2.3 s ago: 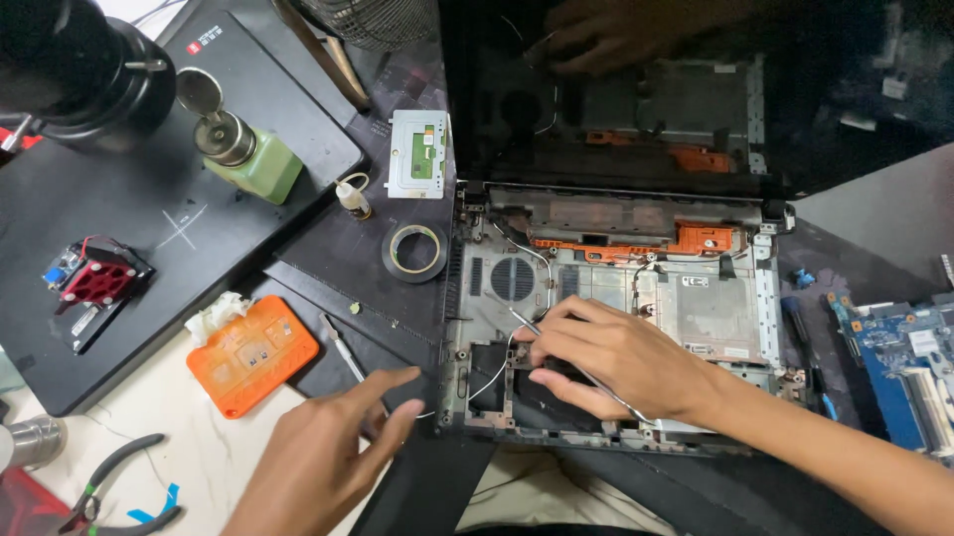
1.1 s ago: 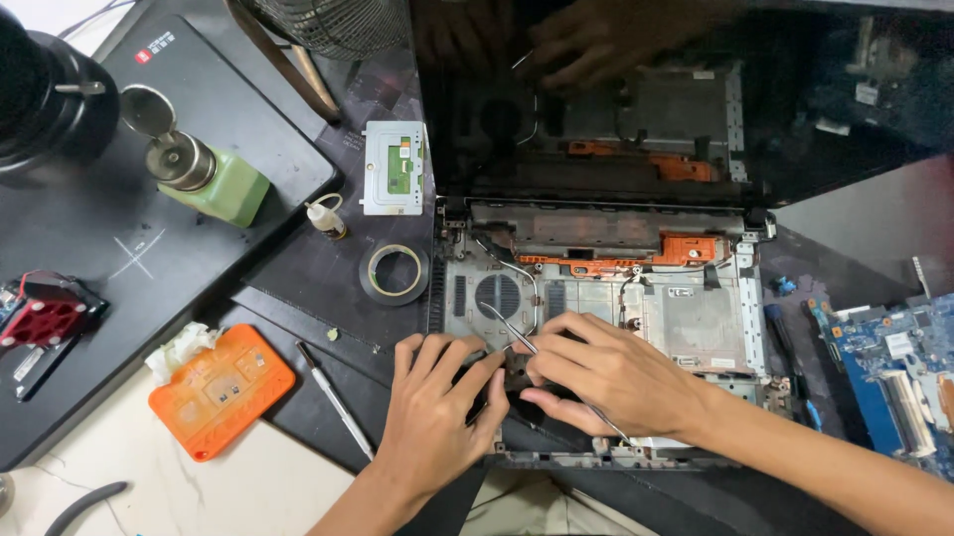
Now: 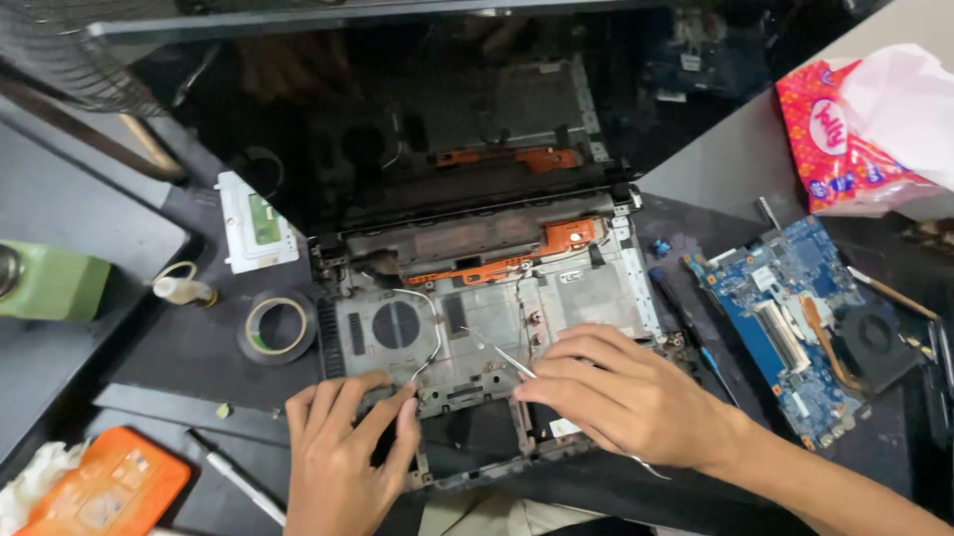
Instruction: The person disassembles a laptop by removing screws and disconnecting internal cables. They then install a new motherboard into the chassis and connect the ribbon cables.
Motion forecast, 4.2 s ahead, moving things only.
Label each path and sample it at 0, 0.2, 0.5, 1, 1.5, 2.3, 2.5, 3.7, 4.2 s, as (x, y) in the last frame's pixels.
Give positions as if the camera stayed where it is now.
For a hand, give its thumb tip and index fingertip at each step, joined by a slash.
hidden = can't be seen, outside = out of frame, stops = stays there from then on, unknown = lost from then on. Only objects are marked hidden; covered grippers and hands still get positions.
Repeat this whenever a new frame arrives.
metal spudger: (559, 395) (747, 418) (738, 310) (720, 358) (727, 372) stops
left hand: (408, 407)/(405, 388) (407, 406)/(406, 388) (484, 383)/(480, 363) (533, 368)/(520, 329) (517, 366)/(519, 333) (518, 351)/(523, 337) (507, 359)/(520, 338) (498, 383)/(519, 349) (526, 368)/(524, 363)
right hand: (547, 408)/(530, 380) (663, 382)/(667, 353) (736, 318)/(746, 306) (723, 369)/(730, 319) (714, 365)/(729, 308) (628, 322)/(618, 295) (604, 332)/(572, 307) (539, 321)/(545, 289) (553, 325)/(556, 296)

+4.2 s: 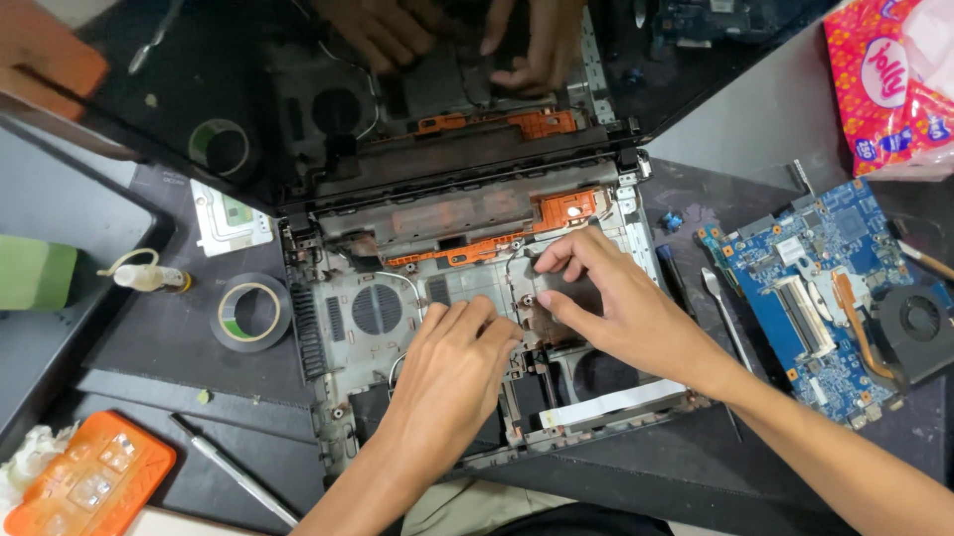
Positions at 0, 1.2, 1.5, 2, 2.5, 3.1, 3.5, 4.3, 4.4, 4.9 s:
blue laptop motherboard: (827, 298) (827, 298) (827, 298) (827, 298) (827, 298) (827, 298) (827, 298) (847, 286) (850, 285) (879, 302)
left hand: (511, 348)/(509, 342) (514, 415)/(518, 400) (506, 449)/(518, 396) (503, 430)/(510, 379) (488, 450)/(531, 393) (556, 405)/(587, 375) (883, 420)/(879, 324) (885, 438)/(938, 309) (886, 436)/(947, 311) (858, 440)/(951, 343)
right hand: (542, 302)/(546, 270) (541, 303)/(547, 275) (540, 302)/(548, 274) (536, 306)/(543, 282) (544, 311)/(546, 283) (846, 282)/(852, 267) outside outside outside outside

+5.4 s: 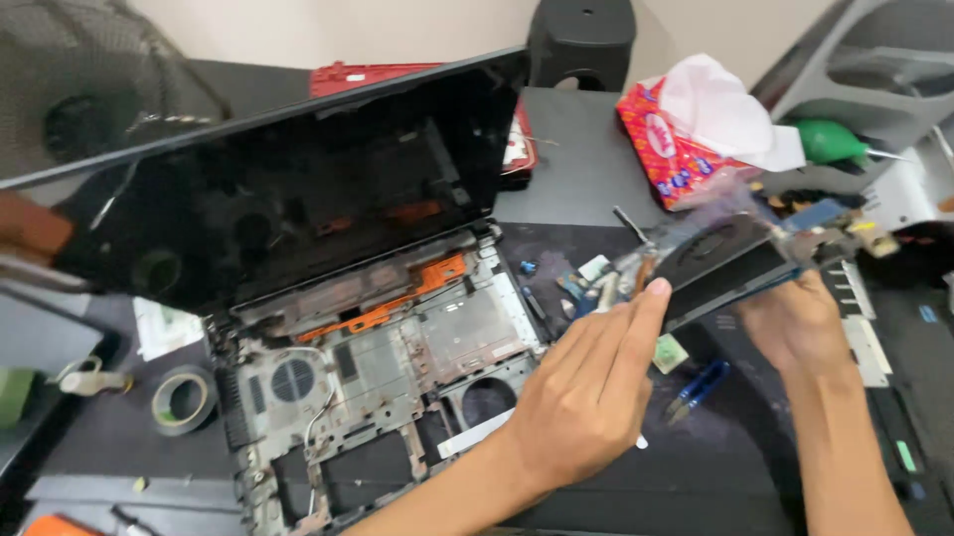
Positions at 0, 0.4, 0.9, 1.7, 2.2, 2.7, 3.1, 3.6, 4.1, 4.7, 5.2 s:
blue laptop motherboard: (708, 268) (644, 262) (497, 339) (476, 365) (374, 385) (375, 393) (437, 368) (415, 384) (380, 390) (364, 397) (340, 412)
black cable with connector: (238, 349) (238, 349) (238, 349) (166, 326) (124, 331) (118, 330) (118, 329) (126, 319) (134, 324) (132, 326) hidden
left hand: (629, 353)/(650, 282) (499, 395)/(491, 322) (343, 399)/(349, 353) (171, 337)/(160, 322) (114, 344)/(113, 326) (119, 344)/(115, 328) (118, 339)/(117, 328) (126, 324)/(124, 318) (136, 332)/(133, 324) (134, 334)/(133, 322) (170, 357)/(157, 330)
right hand: (773, 271)/(741, 233) (685, 273)/(695, 233) (609, 341)/(592, 284) (543, 327)/(526, 298) (436, 350)/(425, 319) (436, 357)/(422, 326) (494, 331)/(483, 303) (473, 342)/(461, 314) (441, 350)/(429, 321) (422, 361)/(414, 336) (413, 346)/(407, 340)

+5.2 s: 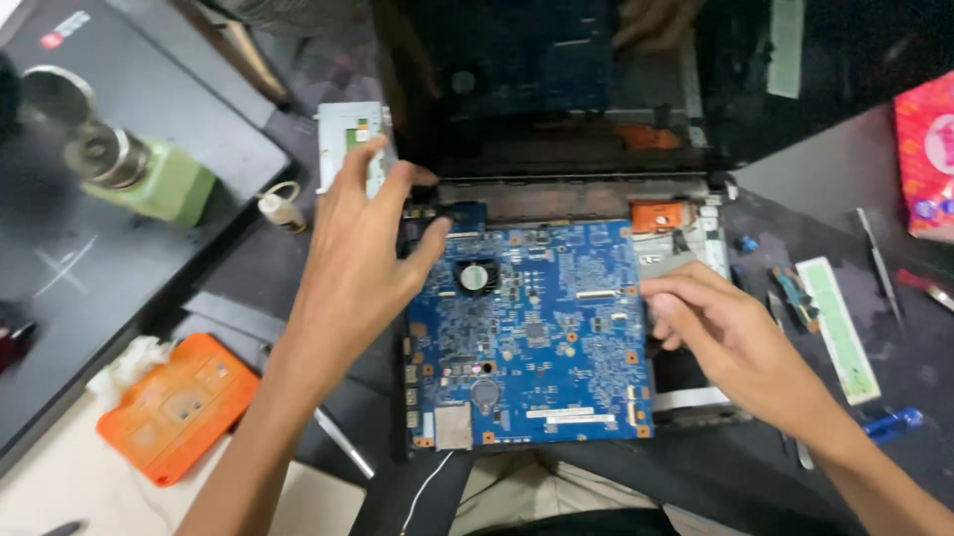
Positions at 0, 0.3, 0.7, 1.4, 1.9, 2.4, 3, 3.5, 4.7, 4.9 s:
blue laptop motherboard: (529, 335) (516, 319) (520, 322) (514, 328) (506, 333) (525, 339) stops
white ribbon cable: (689, 398) (689, 398) (689, 398) (696, 415) (692, 427) (685, 398) stops
left hand: (447, 226)/(439, 191) (579, 353)/(605, 314) (636, 386)/(650, 358) (634, 380)/(646, 358) (614, 376)/(636, 344) (559, 361)/(590, 312) (410, 274)/(418, 237) (411, 229)/(406, 199) (413, 239)/(418, 222) (430, 234)/(419, 227)
right hand: (665, 304)/(640, 292) (671, 295)/(649, 294) (678, 313)/(656, 310) (701, 389)/(688, 354) (711, 388)/(683, 353) (661, 341)/(644, 321) (479, 270)/(472, 220) (477, 223)/(469, 199) (462, 211)/(463, 191) (465, 219)/(460, 201)

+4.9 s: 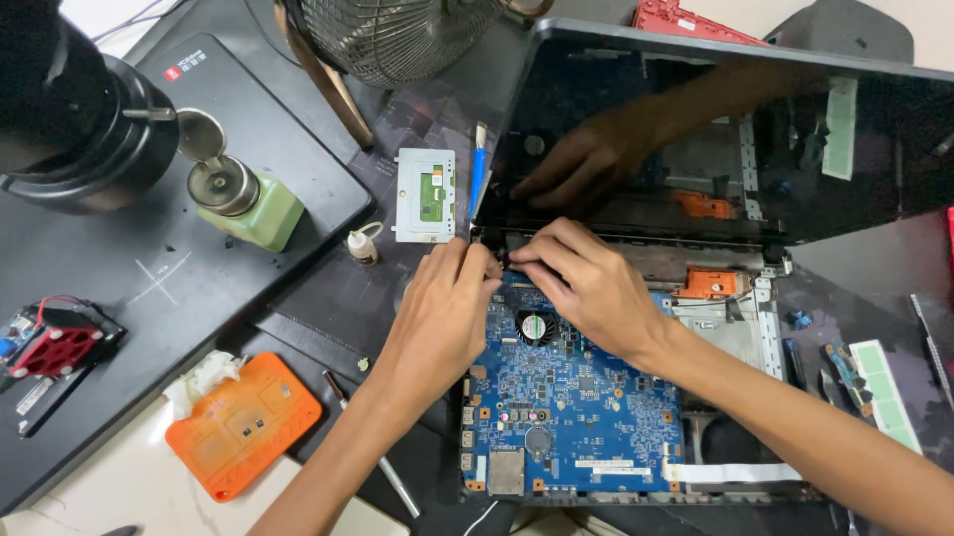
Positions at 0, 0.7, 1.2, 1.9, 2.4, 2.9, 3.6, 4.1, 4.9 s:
black cable with connector: (502, 258) (500, 261) (507, 263) (501, 264) (500, 264) (493, 269) (488, 273) stops
left hand: (494, 283)/(486, 276) (496, 282)/(494, 256) (496, 285)/(497, 259) (495, 281)/(497, 257) (498, 284)/(491, 261) (485, 285)/(482, 270) (490, 299)/(481, 276) (486, 300)/(481, 279) (482, 300)/(475, 280)
right hand: (528, 273)/(525, 255) (542, 293)/(522, 259) (537, 288)/(531, 264) (535, 287)/(528, 268) (523, 287)/(517, 256) (508, 290)/(516, 255) (515, 306)/(502, 250) (506, 307)/(520, 256) (503, 312)/(503, 251)

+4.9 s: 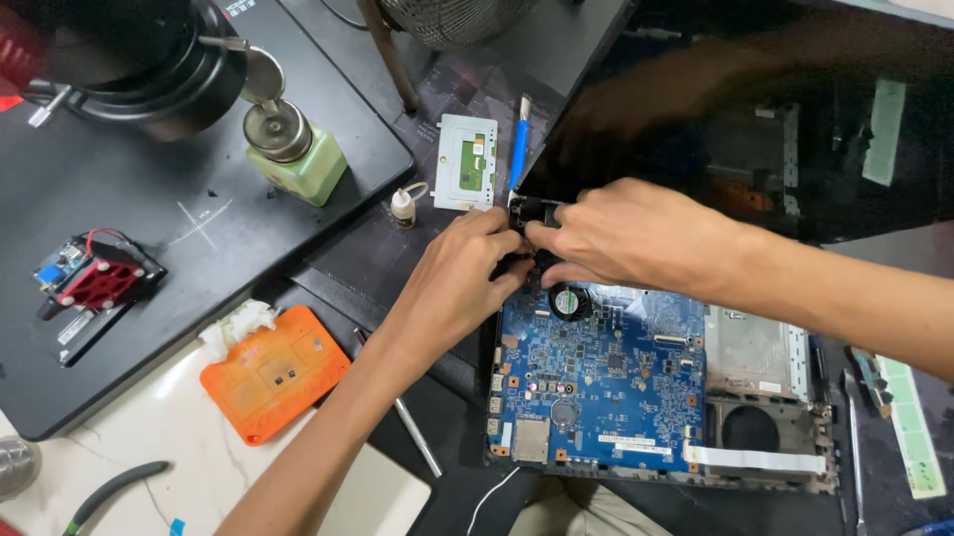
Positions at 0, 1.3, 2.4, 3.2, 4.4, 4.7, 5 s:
left hand: (522, 273)/(517, 252) (514, 237)/(520, 227) (515, 274)/(514, 224) (508, 250)/(506, 234) (498, 268)/(513, 232) (510, 296)/(526, 254) (510, 297)/(529, 247)
right hand: (543, 286)/(548, 226) (584, 287)/(573, 265) (589, 289)/(572, 264) (585, 293)/(565, 267) (556, 311)/(538, 276) (556, 314)/(542, 279) (570, 303)/(562, 278)

